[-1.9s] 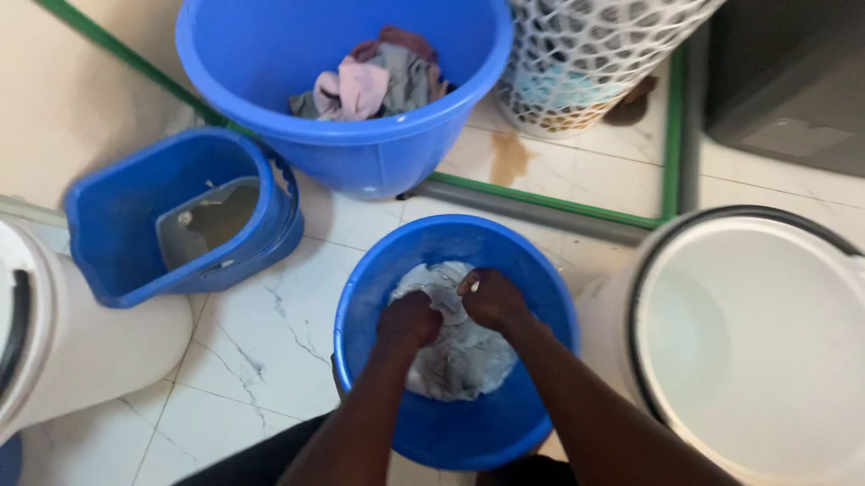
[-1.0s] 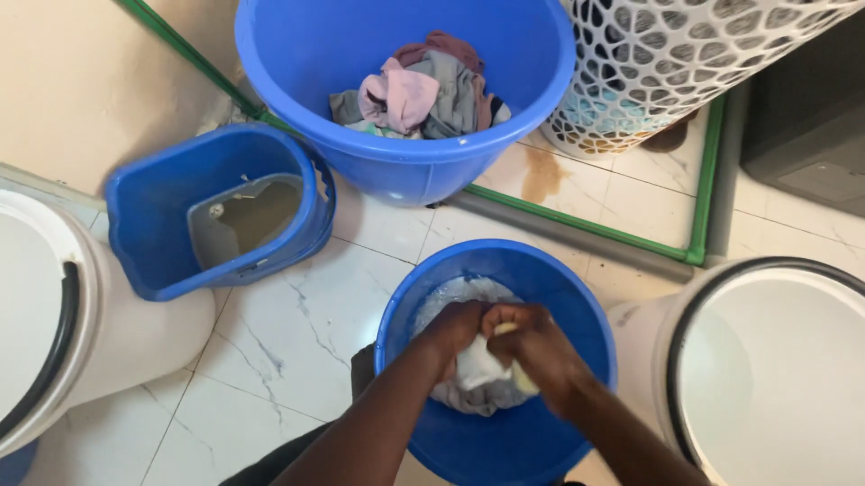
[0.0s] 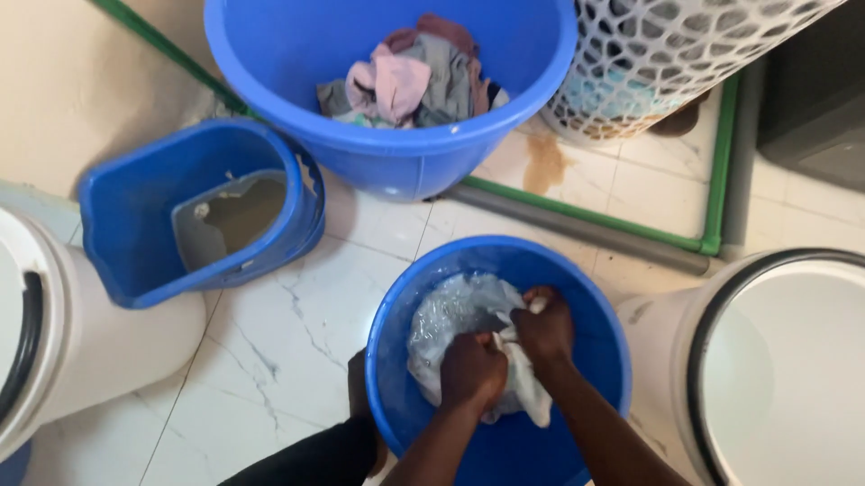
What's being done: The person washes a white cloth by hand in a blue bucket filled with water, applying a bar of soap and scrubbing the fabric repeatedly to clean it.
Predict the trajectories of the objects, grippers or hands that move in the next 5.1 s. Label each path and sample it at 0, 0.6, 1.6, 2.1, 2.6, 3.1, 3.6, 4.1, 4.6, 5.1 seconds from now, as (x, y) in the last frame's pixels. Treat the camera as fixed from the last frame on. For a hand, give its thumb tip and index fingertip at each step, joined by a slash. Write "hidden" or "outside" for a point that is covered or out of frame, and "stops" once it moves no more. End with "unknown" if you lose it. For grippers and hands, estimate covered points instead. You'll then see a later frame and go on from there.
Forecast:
white cloth with black lettering: (522, 371) (486, 371) (501, 379) (517, 353) (514, 385) (505, 356) (515, 327) (491, 341) (509, 363) (499, 349)
pale yellow soap bar: (537, 305) hidden (528, 315) (553, 319) hidden hidden hidden hidden (535, 331) (548, 306)
left hand: (493, 347)/(510, 353) (473, 311)/(487, 328) (491, 331)/(513, 339) (493, 331)/(516, 333) (489, 326)/(505, 320) (484, 321)/(492, 309) (460, 320)/(462, 303) (479, 345)/(487, 362) (503, 322)/(489, 333) (508, 329)/(495, 339)
right hand: (518, 317)/(523, 304) (477, 336)/(477, 321) (511, 334)/(487, 319) (532, 303)/(516, 287) (515, 351)/(509, 331) (494, 332)/(500, 314) (547, 322)/(559, 304) (487, 353)/(500, 353) (495, 326)/(522, 323) (525, 297)/(544, 296)

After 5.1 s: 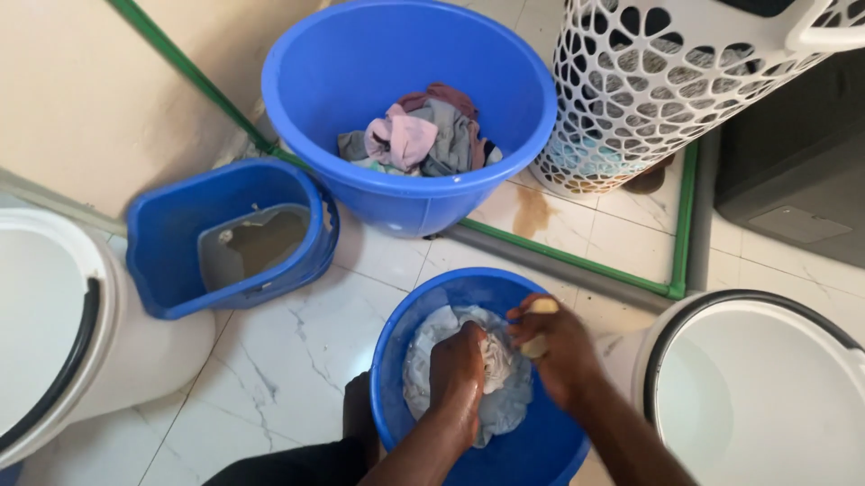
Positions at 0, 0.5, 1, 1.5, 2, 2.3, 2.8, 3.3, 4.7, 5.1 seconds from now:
white cloth with black lettering: (495, 362) (507, 379) (514, 353) (477, 361) (500, 361) (492, 347) (469, 397) (482, 402) (480, 344) (475, 415)
pale yellow soap bar: (538, 327) (528, 343) (516, 363) (501, 387) (534, 336) (517, 351) (497, 368) hidden (498, 330) (496, 358)
left hand: (504, 343)/(491, 354) (499, 357)/(494, 362) (496, 369)/(499, 371) (462, 366)/(472, 370) (499, 393)/(509, 392) (489, 372)/(500, 370) (465, 368)/(473, 369) (466, 375)/(464, 383) (464, 353)/(483, 338) (468, 327)/(479, 333)
right hand: (517, 318)/(535, 318) (495, 324)/(507, 326) (496, 311)/(502, 318) (485, 332)/(484, 345) (518, 332)/(510, 334) (481, 365)/(463, 369) (491, 363)/(492, 362) (499, 389)/(489, 383) (485, 323)/(480, 320) (482, 344)/(471, 351)

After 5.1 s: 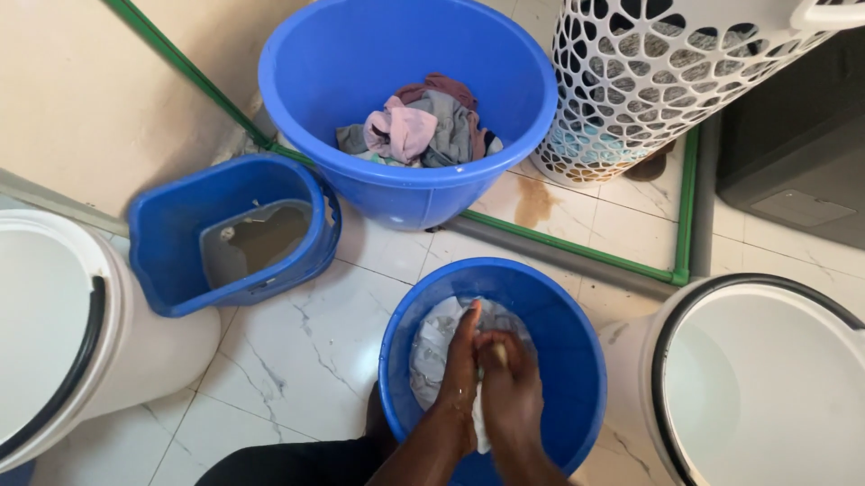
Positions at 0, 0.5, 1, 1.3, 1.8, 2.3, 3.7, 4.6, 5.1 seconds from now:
white cloth with black lettering: (480, 412) (509, 386) (502, 345) (522, 386) (479, 400) (493, 344) (503, 365) (483, 406) (509, 376)
pale yellow soap bar: (500, 354) (509, 339) (491, 383) (499, 374) (511, 360) (524, 339) hidden hidden hidden
left hand: (472, 323)/(483, 328) (485, 328)/(495, 349) (483, 337)/(500, 358) (509, 348)/(523, 352) (495, 320)/(495, 335) (507, 300)/(517, 311) (490, 320)/(506, 333) (492, 309)/(503, 311) (515, 350)/(528, 358)
right hand: (485, 340)/(474, 347) (503, 317)/(505, 336) (471, 362)/(467, 380) (511, 314)/(507, 331) (494, 348)/(485, 352) (497, 320)/(503, 309) (484, 371)/(486, 350) (474, 351)/(476, 349) (521, 314)/(520, 324)

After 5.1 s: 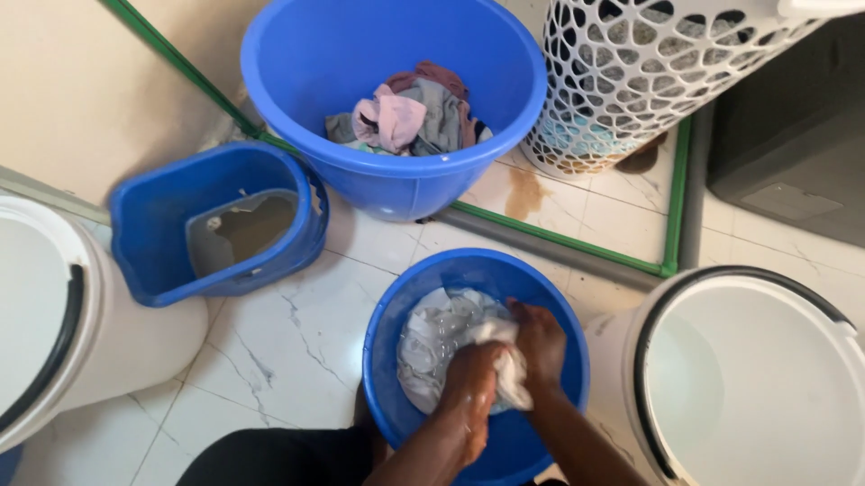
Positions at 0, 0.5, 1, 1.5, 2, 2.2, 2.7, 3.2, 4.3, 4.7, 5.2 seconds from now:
white cloth with black lettering: (504, 359) (489, 354) (432, 327) (489, 356) (462, 346) (489, 368) (460, 325) (473, 338) (469, 327) (506, 335) (482, 316)
pale yellow soap bar: hidden hidden (482, 335) (483, 340) (484, 345) (510, 315) (505, 315) hidden (502, 320) hidden hidden
left hand: (510, 333)/(523, 341) (492, 309)/(501, 315) (483, 312)/(491, 318) (479, 326)/(487, 338) (456, 314)/(475, 326) (484, 314)/(504, 329) (482, 291)/(505, 308) (486, 281)/(507, 297) (475, 297)/(479, 325) (461, 264)/(506, 284) (471, 306)/(484, 317)
right hand: (516, 298)/(515, 309) (495, 293)/(501, 285) (453, 335)/(460, 297) (462, 325)/(461, 329) (467, 321)/(461, 325) (487, 290)/(480, 298) (472, 307)/(466, 315) (475, 305)/(470, 317) (478, 294)/(471, 324) (489, 310)/(482, 308) (480, 318)/(482, 315)

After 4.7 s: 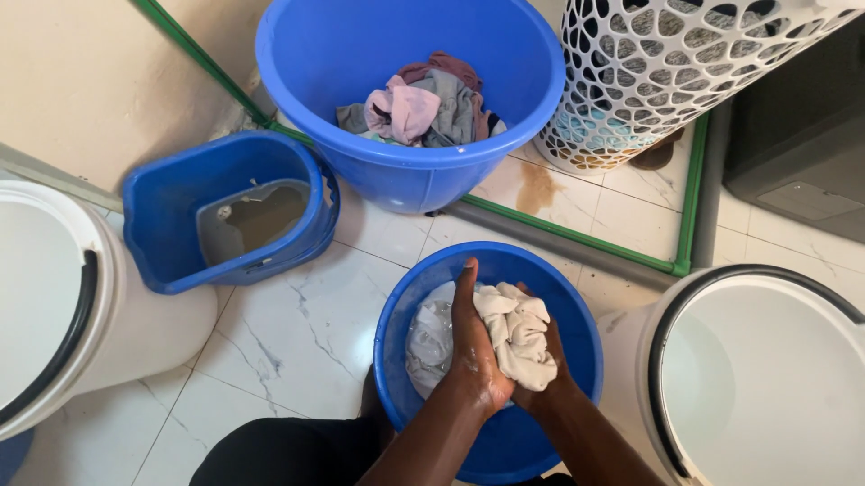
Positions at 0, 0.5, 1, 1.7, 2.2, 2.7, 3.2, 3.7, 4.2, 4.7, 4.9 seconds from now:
white cloth with black lettering: (515, 335) (491, 314) (480, 327) (467, 376) (486, 364) (490, 352) (474, 300) (487, 339) (480, 351) (495, 323) (497, 333)
pale yellow soap bar: hidden hidden hidden (483, 344) (502, 337) (498, 337) (493, 337) (499, 329) (505, 322) (533, 313) (536, 316)
left hand: (472, 262)/(517, 283) (481, 304)/(493, 315) (484, 326)/(469, 316) (447, 361)/(447, 362) (482, 321)/(490, 335) (474, 288)/(483, 298) (454, 288)/(473, 297) (461, 290)/(461, 296) (481, 285)/(515, 303) (484, 299)/(503, 313) (479, 297)/(498, 309)
right hand: (498, 309)/(492, 306) (489, 317)/(491, 314) (493, 308)/(508, 301) (462, 366)/(464, 360) (489, 316)/(486, 308) (478, 326)/(476, 311) (478, 325)/(461, 316) (495, 299)/(498, 293) (493, 313)/(490, 295) (509, 287)/(501, 300) (511, 288)/(510, 322)

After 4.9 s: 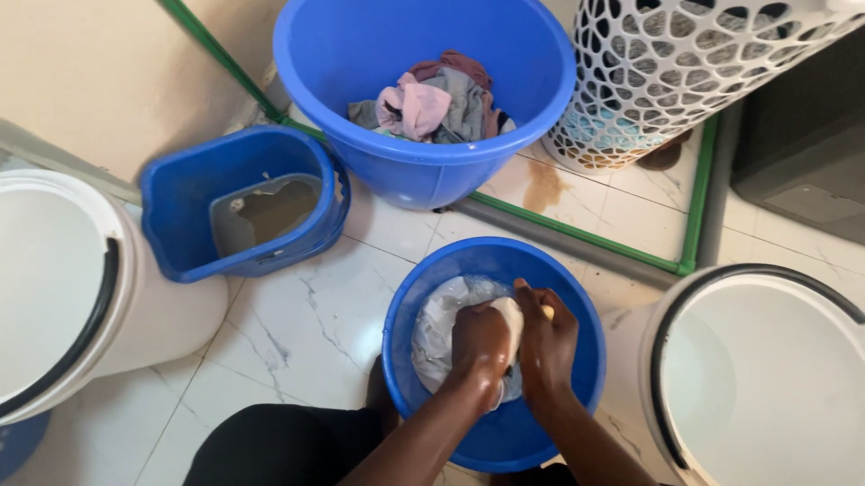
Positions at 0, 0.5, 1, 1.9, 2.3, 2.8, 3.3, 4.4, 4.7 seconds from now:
white cloth with black lettering: (507, 328) (468, 334) (504, 300) (493, 304) (481, 331) (482, 291) (505, 318) (483, 382) (487, 378)
pale yellow soap bar: (546, 312) (511, 327) (512, 350) (510, 335) (513, 324) (505, 309) (556, 293) (516, 346) (504, 361)
left hand: (489, 293)/(507, 305) (458, 286)/(467, 289) (469, 280)/(468, 279) (494, 297)/(485, 291) (486, 297)/(497, 313) (477, 272)/(495, 283) (512, 306)/(528, 312) (467, 330)/(482, 340) (491, 356)/(499, 363)
right hand: (522, 285)/(520, 317) (488, 306)/(488, 326) (494, 322)/(486, 330) (513, 297)/(514, 288) (501, 310)/(486, 294) (486, 305)/(489, 283) (536, 289)/(535, 292) (477, 362)/(482, 347) (483, 359)/(484, 362)

